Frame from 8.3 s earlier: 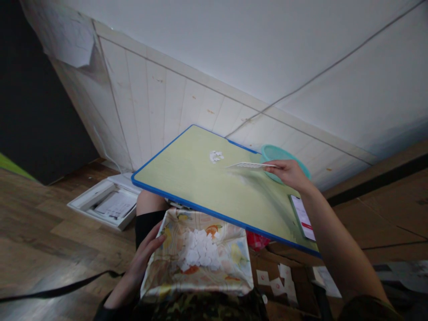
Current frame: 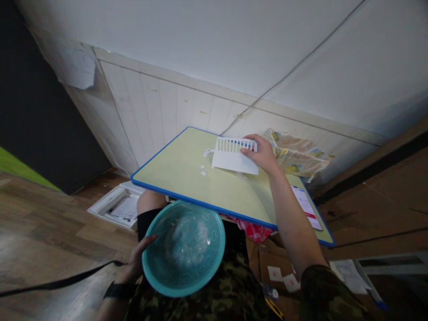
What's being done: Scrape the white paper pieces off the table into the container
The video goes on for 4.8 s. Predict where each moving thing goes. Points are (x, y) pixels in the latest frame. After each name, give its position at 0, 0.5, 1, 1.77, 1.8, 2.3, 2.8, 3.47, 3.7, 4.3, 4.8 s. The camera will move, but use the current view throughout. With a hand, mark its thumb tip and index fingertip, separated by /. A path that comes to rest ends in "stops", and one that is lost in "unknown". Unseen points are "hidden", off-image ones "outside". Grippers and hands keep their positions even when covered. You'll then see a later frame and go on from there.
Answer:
white slotted plastic scraper: (235, 155) (235, 159) (227, 157) (237, 162) (237, 163) (231, 172) (232, 173) (236, 170) (246, 168) (234, 182) (242, 187)
round teal plastic basket: (184, 248) (184, 249) (184, 248) (183, 248) (184, 247) (188, 240) (191, 242) (184, 253) stops
small white paper scraps: (207, 156) (207, 156) (205, 171) (208, 154) stops
right hand: (243, 151)/(243, 141) (242, 153)/(242, 143) (235, 153)/(236, 143) (242, 156)/(242, 146) (242, 156)/(242, 146) (236, 163)/(234, 152) (235, 165)/(233, 154) (240, 164)/(238, 153) (250, 162)/(249, 152) (246, 187)/(251, 178) (255, 191)/(260, 186)

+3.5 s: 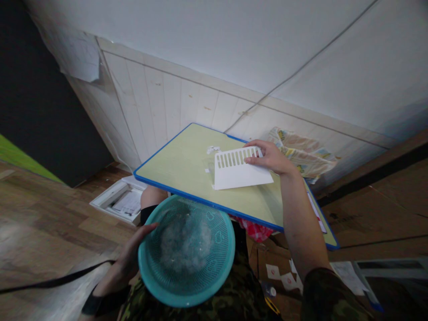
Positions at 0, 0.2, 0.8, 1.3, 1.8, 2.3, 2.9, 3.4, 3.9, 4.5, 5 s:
white slotted plastic scraper: (241, 169) (252, 168) (240, 181) (248, 187) (225, 180) (207, 146) (228, 163) (213, 150) (235, 150) (231, 149) (215, 145)
right hand: (246, 163)/(244, 151) (256, 161)/(255, 151) (252, 187)/(257, 177) (261, 191)/(266, 186) (237, 184)/(239, 177) (217, 148)/(214, 140) (238, 163)/(238, 154) (222, 149)/(220, 139) (243, 147)/(243, 138) (238, 146)/(237, 138) (226, 145)/(225, 138)

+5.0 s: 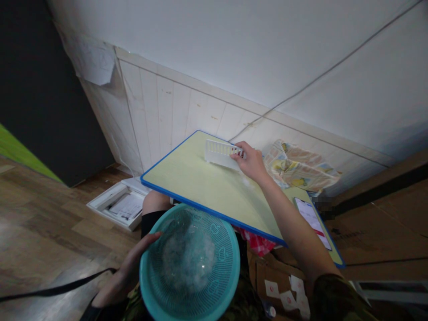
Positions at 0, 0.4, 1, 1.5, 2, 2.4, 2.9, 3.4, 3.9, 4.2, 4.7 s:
white slotted plastic scraper: (223, 155) (228, 169) (236, 170) (235, 176) (246, 184) (247, 197) (242, 203) (237, 219) (238, 194) (240, 197) (237, 202)
round teal plastic basket: (190, 263) (190, 263) (190, 264) (189, 263) (190, 252) (193, 247) stops
left hand: (165, 236)/(172, 234) (165, 235)/(173, 233) (164, 235)/(171, 233) (164, 233)/(171, 231) (165, 234)/(171, 231) (170, 233)/(175, 224) (169, 232)/(175, 223) (167, 232)/(174, 229) (167, 232)/(173, 229) (166, 232)/(172, 229) (167, 233)/(171, 233)
right hand: (234, 156)/(233, 149) (240, 171)/(239, 165) (247, 173)/(248, 167) (247, 181)/(248, 176) (257, 190)/(258, 187) (259, 202)/(259, 198) (256, 214)/(253, 209) (256, 225)/(252, 222) (252, 201)/(251, 198) (255, 205)/(254, 203) (250, 209)/(249, 206)

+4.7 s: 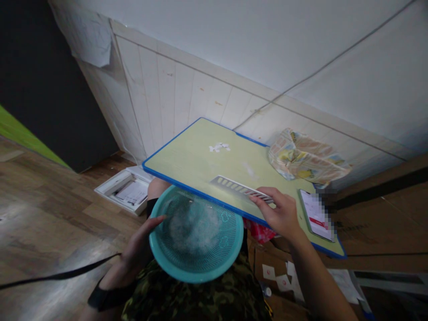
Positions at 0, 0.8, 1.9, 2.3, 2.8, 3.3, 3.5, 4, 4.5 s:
white slotted plastic scraper: (240, 190) (244, 186) (243, 184) (242, 184) (238, 199) (243, 192) (247, 186) (247, 200) (240, 182)
right hand: (254, 197)/(253, 195) (258, 193)/(259, 189) (258, 191)/(258, 188) (255, 191)/(256, 188) (254, 206)/(254, 203) (256, 199)/(258, 196) (260, 195)/(261, 192) (260, 207)/(262, 204) (252, 188)/(254, 183)

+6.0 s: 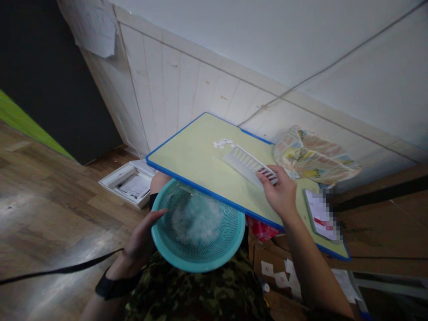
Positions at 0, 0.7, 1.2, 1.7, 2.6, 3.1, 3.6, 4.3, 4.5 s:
white slotted plastic scraper: (249, 166) (251, 181) (250, 155) (254, 161) (246, 171) (241, 167) (248, 181) (243, 196) (271, 186)
right hand: (260, 175)/(262, 170) (267, 190)/(266, 185) (262, 161)/(260, 156) (269, 168)/(266, 163) (261, 177)/(258, 172) (255, 175)/(251, 170) (263, 189)/(260, 185) (262, 203)/(257, 202) (288, 198)/(289, 193)

